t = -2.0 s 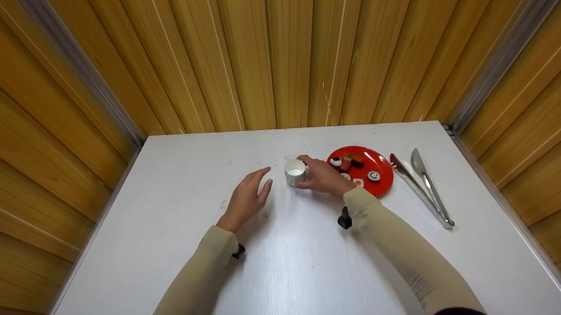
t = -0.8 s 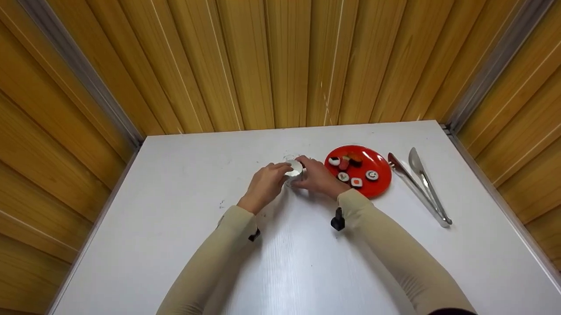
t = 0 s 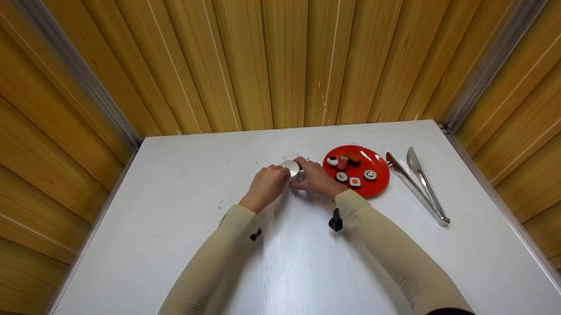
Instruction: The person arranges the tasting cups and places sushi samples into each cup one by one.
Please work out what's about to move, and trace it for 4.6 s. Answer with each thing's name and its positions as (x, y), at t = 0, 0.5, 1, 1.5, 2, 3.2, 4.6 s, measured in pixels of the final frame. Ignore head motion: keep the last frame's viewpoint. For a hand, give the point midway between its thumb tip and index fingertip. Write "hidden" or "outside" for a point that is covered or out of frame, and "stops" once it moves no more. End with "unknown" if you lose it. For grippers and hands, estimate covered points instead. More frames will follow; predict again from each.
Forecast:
white patterned paper cup: (290, 170) (289, 170) (289, 167) (284, 159) (261, 159) (215, 169) (209, 174)
left hand: (292, 181) (291, 180) (291, 178) (287, 169) (266, 168) (220, 175) (212, 184)

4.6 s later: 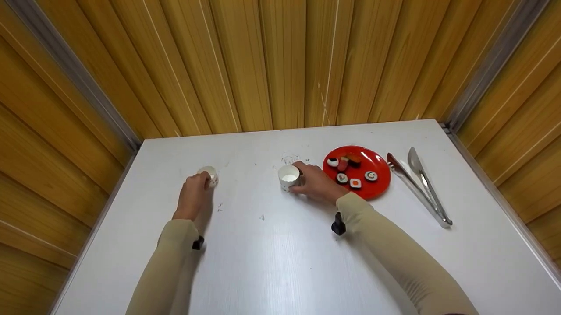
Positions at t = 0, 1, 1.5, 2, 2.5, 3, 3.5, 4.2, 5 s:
stack of white paper cups: (289, 179) (291, 179) (293, 183) (295, 185) (297, 186) stops
white patterned paper cup: hidden hidden hidden hidden (296, 182) (296, 182) (297, 182) (296, 181) (293, 170)
left hand: (211, 187) (225, 174) (254, 172) (285, 181) (298, 190) (302, 196) (300, 195) (299, 194) (295, 181)

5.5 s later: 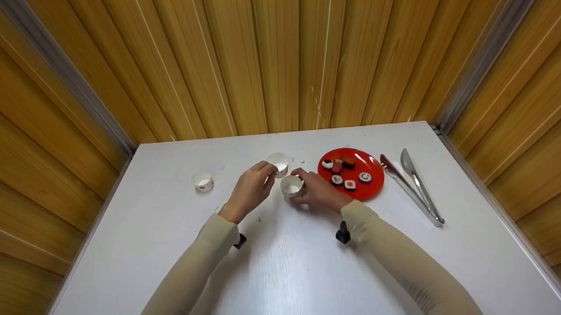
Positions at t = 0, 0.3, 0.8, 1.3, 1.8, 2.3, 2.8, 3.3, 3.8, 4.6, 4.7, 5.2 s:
white patterned paper cup: (278, 165) (269, 166) (258, 168) (248, 169) (245, 172) (248, 175) stops
left hand: (280, 177) (272, 176) (261, 177) (252, 178) (250, 181) (251, 185) (251, 185) (251, 184) (263, 180) (296, 195) (297, 197) (301, 205)

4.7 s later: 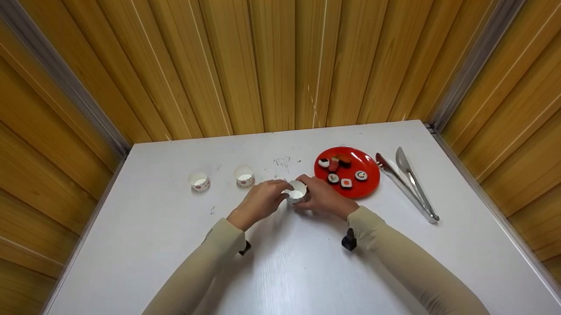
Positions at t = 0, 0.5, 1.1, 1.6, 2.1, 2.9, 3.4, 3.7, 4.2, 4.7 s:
white patterned paper cup: (295, 190) (297, 190) (297, 190) (297, 191) (293, 180) (282, 166) (281, 166) stops
left hand: (294, 196) (298, 204) (297, 204) (297, 204) (296, 188) (286, 175) stops

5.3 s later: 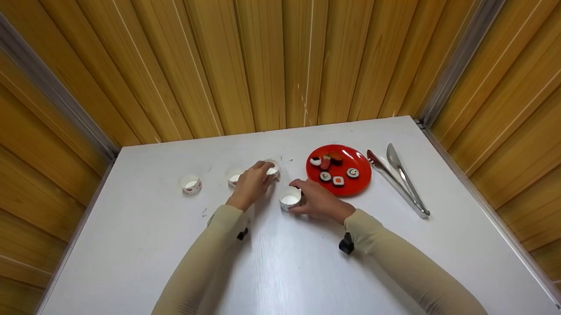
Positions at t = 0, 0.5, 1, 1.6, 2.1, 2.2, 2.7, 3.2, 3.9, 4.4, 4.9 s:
white patterned paper cup: hidden hidden hidden hidden (291, 195) (291, 196) (291, 196) (290, 195) (290, 194) (285, 187) (264, 185)
left hand: (278, 175) (282, 180) (283, 186) (291, 198) (294, 207) (293, 207) (292, 209) (292, 209) (291, 207) (288, 200) (269, 198)

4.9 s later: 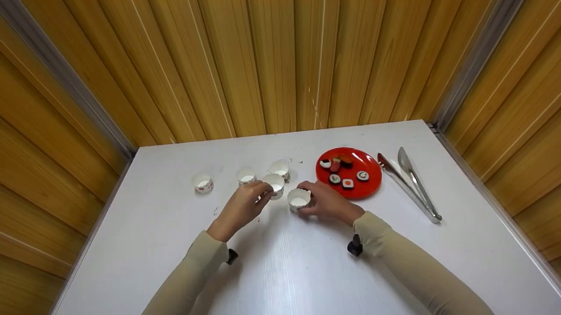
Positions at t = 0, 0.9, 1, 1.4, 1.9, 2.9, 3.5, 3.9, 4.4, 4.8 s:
white patterned paper cup: (273, 186) (225, 190) (221, 193) (209, 201) (201, 210) (198, 213) (198, 213) (199, 213) (199, 213) hidden
left hand: (278, 198) (228, 204) (225, 205) (212, 211) (205, 219) (202, 225) (203, 225) (206, 215) (219, 208) (233, 203)

